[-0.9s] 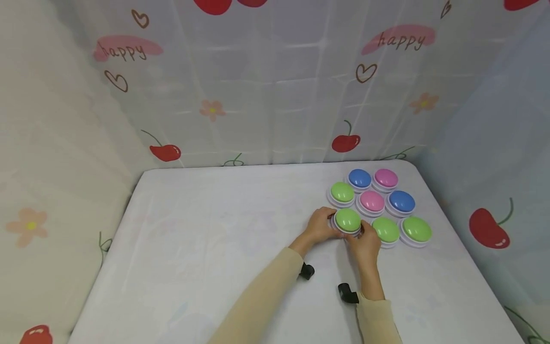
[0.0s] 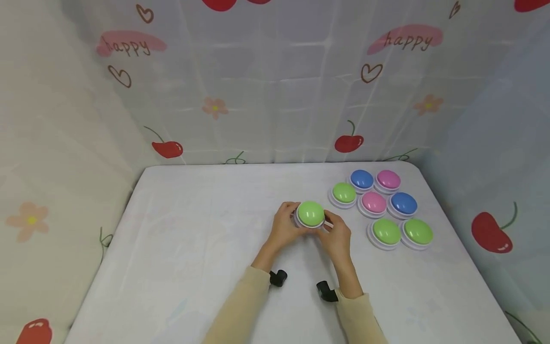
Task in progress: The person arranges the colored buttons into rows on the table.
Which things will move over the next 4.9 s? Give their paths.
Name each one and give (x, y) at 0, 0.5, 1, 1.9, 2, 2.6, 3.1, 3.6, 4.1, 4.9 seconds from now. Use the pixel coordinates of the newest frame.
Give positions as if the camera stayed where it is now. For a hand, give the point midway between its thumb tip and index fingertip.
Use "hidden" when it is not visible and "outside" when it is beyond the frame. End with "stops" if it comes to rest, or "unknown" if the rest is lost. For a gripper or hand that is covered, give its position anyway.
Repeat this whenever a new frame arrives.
green push button with white base: (310, 214) (268, 198) (235, 197) (226, 203) stops
left hand: (310, 216) (267, 201) (235, 201) (225, 208) (226, 208) (226, 209) (226, 209) (221, 202) (271, 212) (293, 226)
right hand: (322, 220) (281, 202) (262, 203) (261, 207) (256, 206) (240, 208) (240, 207) (256, 202) (330, 200) (347, 199)

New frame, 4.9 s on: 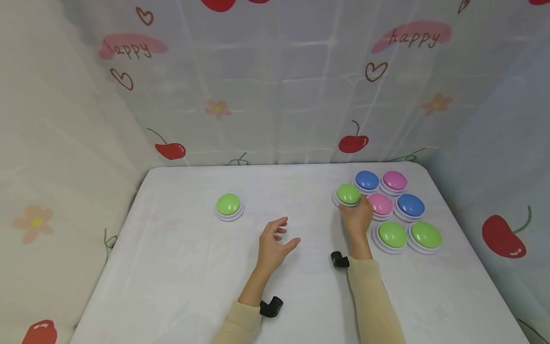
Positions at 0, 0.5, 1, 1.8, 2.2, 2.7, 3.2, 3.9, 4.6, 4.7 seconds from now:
green push button with white base: (348, 195) (345, 195) (344, 195) (315, 205) (290, 201) (266, 202) (259, 204) stops
left hand: (296, 229) (301, 229) (304, 216) (307, 211) (284, 209) (261, 211) (256, 213) stops
right hand: (352, 200) (349, 199) (347, 200) (321, 209) (295, 204) (271, 206) (264, 206) stops

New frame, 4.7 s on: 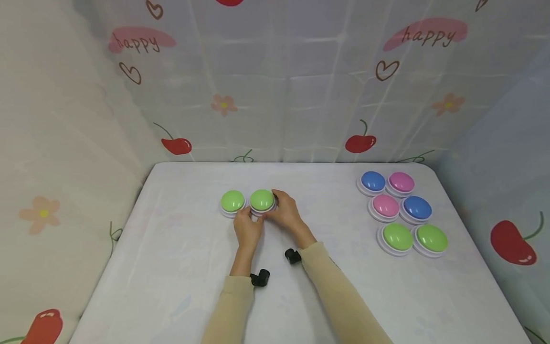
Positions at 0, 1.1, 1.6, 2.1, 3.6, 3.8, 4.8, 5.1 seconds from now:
green push button with white base: (397, 238) (397, 238) (397, 238) (398, 237) (338, 218) (322, 209) (293, 200) (292, 200)
left hand: (261, 213) (329, 244) (341, 245) (339, 245) (326, 222) (313, 215) (289, 210) (289, 211)
right hand: (270, 202) (384, 242) (404, 247) (402, 243) (343, 222) (327, 213) (299, 202) (298, 202)

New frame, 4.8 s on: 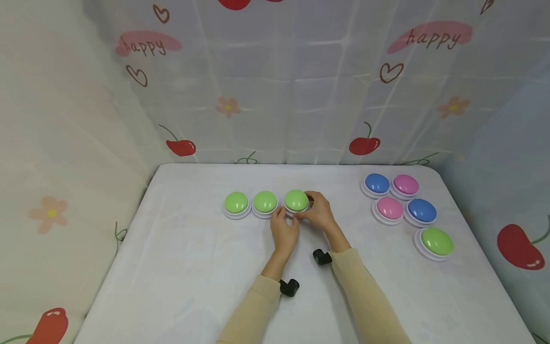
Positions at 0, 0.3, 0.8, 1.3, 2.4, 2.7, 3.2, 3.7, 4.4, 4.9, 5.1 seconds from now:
pink push button with white base: (389, 209) (389, 209) (389, 209) (389, 209) (389, 209) (389, 209) (389, 208) (389, 209) (367, 214) (350, 213) (343, 209)
left hand: (292, 212) (292, 213) (293, 214) (292, 213) (310, 214) (331, 223) (342, 230) (341, 230) (349, 217) (340, 215) (334, 213)
right hand: (303, 204) (301, 204) (301, 205) (301, 205) (343, 209) (390, 211) (395, 212) (393, 213) (372, 216) (355, 214) (348, 211)

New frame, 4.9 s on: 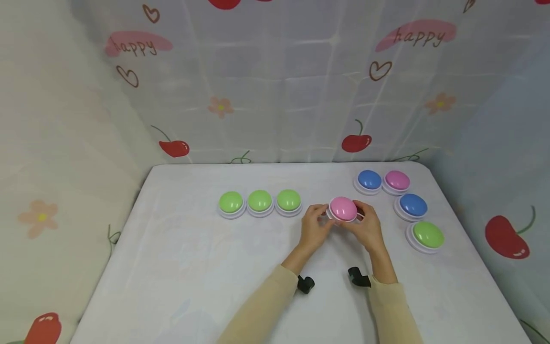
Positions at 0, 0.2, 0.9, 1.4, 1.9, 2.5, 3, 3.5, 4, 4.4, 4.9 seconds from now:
pink push button with white base: (343, 209) (336, 206) (320, 203) stops
blue push button with white base: (370, 181) (370, 181) (370, 181) (370, 181) (370, 181) (370, 181) (369, 181) (370, 183) (371, 201) (364, 217) (324, 235)
left hand: (333, 212) (327, 210) (314, 210) (314, 212) (314, 213) (323, 218) (326, 222) (327, 222) (349, 209) (354, 217) (319, 237)
right hand: (348, 211) (341, 208) (325, 204) (323, 204) (324, 204) (375, 186) (375, 183) (375, 185) (376, 205) (369, 220) (329, 237)

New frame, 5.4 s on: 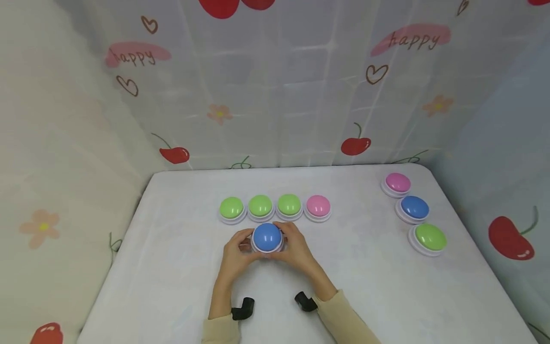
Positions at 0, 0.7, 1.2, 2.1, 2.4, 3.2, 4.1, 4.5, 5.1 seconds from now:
blue push button with white base: (267, 238) (231, 235) stops
left hand: (264, 242) (227, 241) (226, 242) (226, 242) (227, 242) (226, 240) (362, 239) (367, 242) (365, 244)
right hand: (272, 239) (240, 238) (238, 239) (239, 238) (239, 238) (249, 238) (435, 233) (439, 239) (436, 240)

